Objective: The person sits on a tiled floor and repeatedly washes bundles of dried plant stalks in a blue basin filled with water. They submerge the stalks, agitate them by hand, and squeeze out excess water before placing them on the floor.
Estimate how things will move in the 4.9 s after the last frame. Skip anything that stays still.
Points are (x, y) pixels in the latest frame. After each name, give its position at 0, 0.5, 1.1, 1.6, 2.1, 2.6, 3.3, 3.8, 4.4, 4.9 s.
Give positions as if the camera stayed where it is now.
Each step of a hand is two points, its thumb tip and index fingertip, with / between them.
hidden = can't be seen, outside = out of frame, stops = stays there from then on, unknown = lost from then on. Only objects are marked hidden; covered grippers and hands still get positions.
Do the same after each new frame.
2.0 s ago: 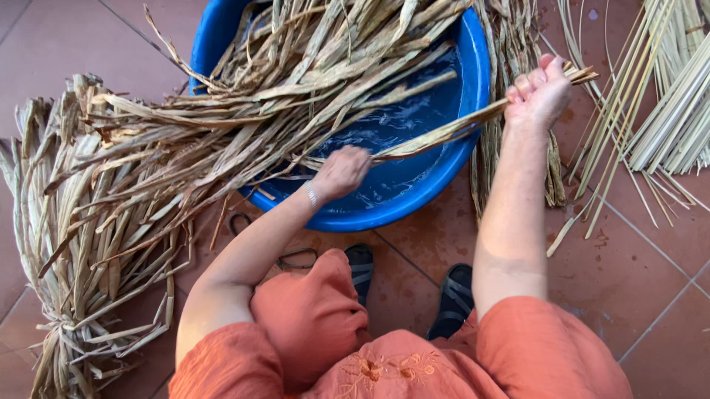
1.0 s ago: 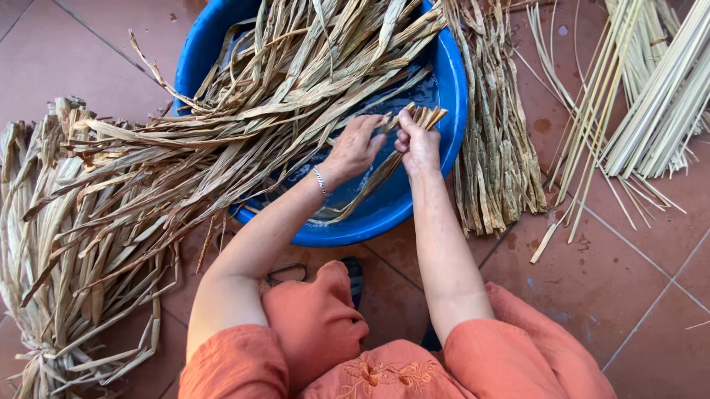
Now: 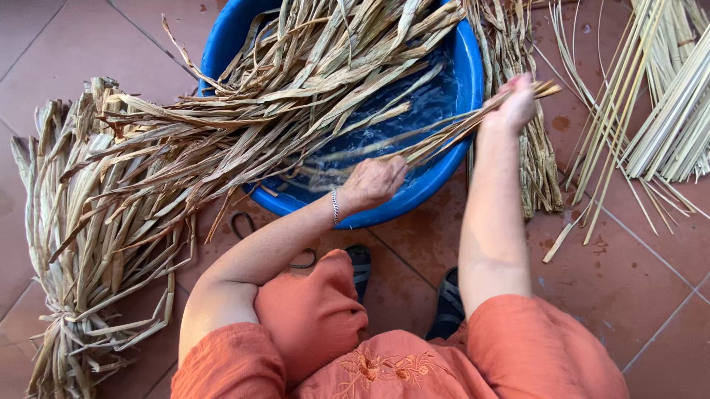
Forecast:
bundle of wet tan plant stalks: (449, 135) (395, 158) (383, 169) (394, 167) (394, 166) (412, 149) (383, 149) (383, 156) (392, 156) (415, 124)
left hand: (405, 167)/(397, 166) (323, 181)/(322, 180) (352, 151)/(357, 144) (405, 133)/(401, 140) (407, 136)/(401, 140) (360, 168)/(358, 166) (349, 155)/(343, 152) (390, 108)/(390, 113) (389, 133)/(385, 140) (346, 158)/(343, 157)
right hand: (524, 71)/(514, 79) (440, 83)/(434, 96) (401, 108)/(403, 111) (419, 109)/(412, 113) (424, 105)/(412, 112) (491, 67)/(480, 74) (425, 74)/(426, 78) (400, 100)/(399, 101) (410, 94)/(409, 99) (513, 43)/(500, 47)

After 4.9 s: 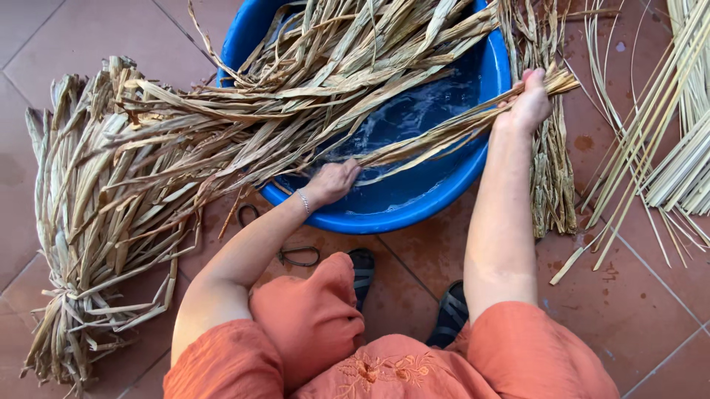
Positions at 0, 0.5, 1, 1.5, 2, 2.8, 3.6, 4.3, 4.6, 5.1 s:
bundle of wet tan plant stalks: (433, 139) (401, 159) (400, 160) (391, 162) (389, 146) (393, 158) (414, 130) (407, 153) (400, 169) (397, 168)
left hand: (360, 167)/(357, 165) (367, 150)/(366, 150) (385, 118)/(379, 118) (360, 153)/(359, 155) (348, 152)/(350, 151) (409, 122)/(409, 130) (362, 154)/(354, 156) (354, 168)/(351, 169) (362, 110)/(362, 104) (366, 177)/(366, 178)
right hand: (539, 66)/(525, 69) (433, 100)/(437, 108) (451, 101)/(439, 110) (423, 106)/(423, 111) (425, 104)/(422, 98) (425, 102)/(415, 103) (496, 72)/(483, 74) (443, 104)/(451, 97) (436, 107)/(440, 108) (423, 108)/(417, 107)

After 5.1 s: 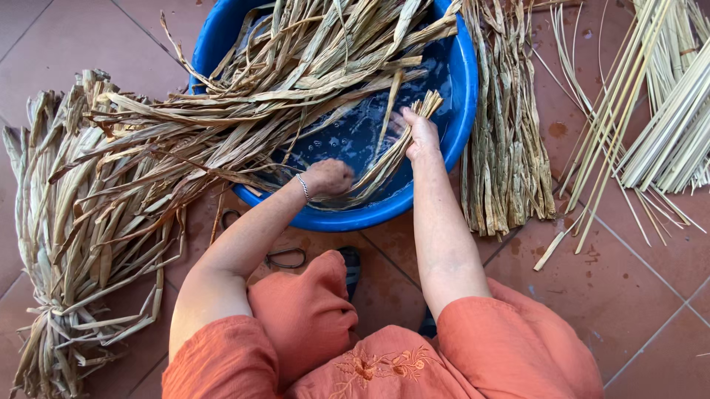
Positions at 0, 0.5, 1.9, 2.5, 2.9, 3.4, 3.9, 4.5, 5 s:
bundle of wet tan plant stalks: (383, 168) (380, 168) (408, 142) (384, 172) (377, 165) (382, 166) (390, 148) (415, 139) (382, 173)
left hand: (351, 179)/(352, 180) (361, 155)/(359, 156) (330, 178)/(325, 178) (349, 143)/(350, 140) (338, 163)/(343, 159) (403, 119)/(400, 122) (385, 141)/(376, 146) (323, 165)/(316, 165) (340, 152)/(340, 155)
right hand: (406, 108)/(399, 107) (400, 113)/(399, 105) (474, 66)/(465, 75) (404, 113)/(409, 115) (421, 102)/(414, 101) (411, 109)/(402, 107) (415, 92)/(413, 98) (487, 73)/(486, 76) (419, 111)/(416, 118)

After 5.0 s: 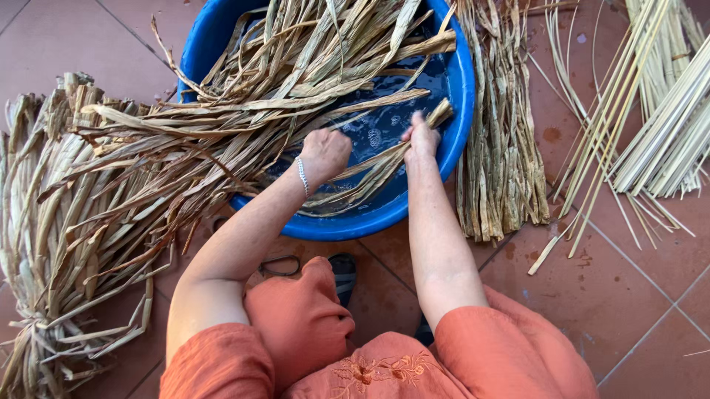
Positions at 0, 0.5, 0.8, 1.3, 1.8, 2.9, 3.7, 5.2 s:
bundle of wet tan plant stalks: (379, 172) (384, 161) (384, 162) (385, 166) (383, 145) (380, 180) (379, 178) (419, 137)
left hand: (339, 152)/(338, 155) (380, 123)/(375, 123) (384, 136)/(384, 139) (394, 140)/(389, 143) (347, 168)/(340, 171) (372, 143)/(369, 131) (363, 158)/(361, 148) (307, 158)/(308, 149)
right hand: (416, 110)/(413, 118) (422, 104)/(415, 107) (403, 109)/(405, 109) (406, 114)/(408, 114) (431, 86)/(428, 90) (403, 119)/(408, 126) (399, 115)/(404, 111) (493, 73)/(492, 76)

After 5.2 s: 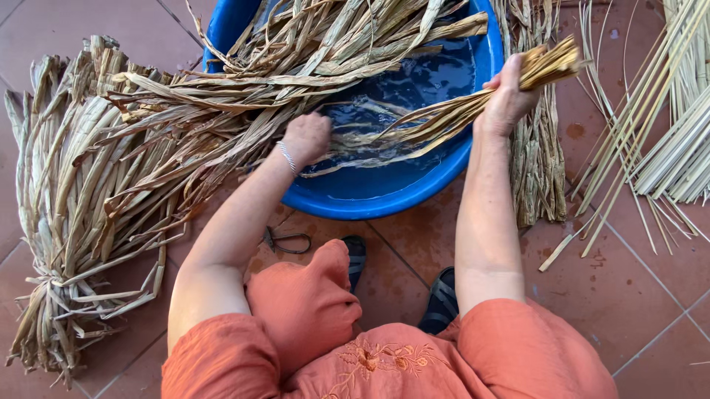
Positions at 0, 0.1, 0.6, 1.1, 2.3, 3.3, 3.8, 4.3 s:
bundle of wet tan plant stalks: (438, 120) (431, 124) (460, 118) (478, 102) (456, 96) (435, 85) (453, 89) (483, 89)
left hand: (323, 135)/(324, 127) (343, 131)/(338, 120) (420, 158)/(422, 140) (338, 151)/(342, 144) (465, 122)/(473, 76) (452, 97)/(446, 91) (466, 95)/(459, 85) (413, 138)/(403, 129)
right hand: (520, 55)/(519, 60) (518, 56)/(512, 60) (585, 44)/(565, 49) outside/(676, 10) (483, 56)/(478, 35) (466, 73)/(495, 12) (475, 33)/(463, 36) outside/(623, 13)

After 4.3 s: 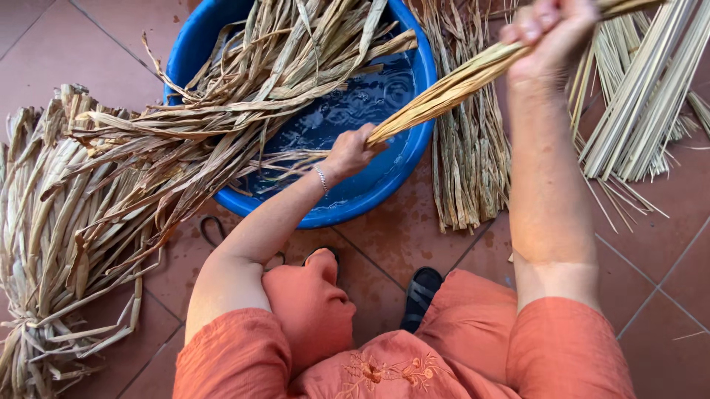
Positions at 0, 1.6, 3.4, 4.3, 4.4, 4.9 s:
bundle of wet tan plant stalks: (444, 94) (442, 78) (449, 60) (486, 58) (489, 52) (518, 104)
left hand: (386, 146)/(375, 138) (297, 170)/(298, 167) (372, 112)/(363, 103) (347, 107)/(335, 96) (346, 84)/(334, 76) (365, 70)/(362, 62)

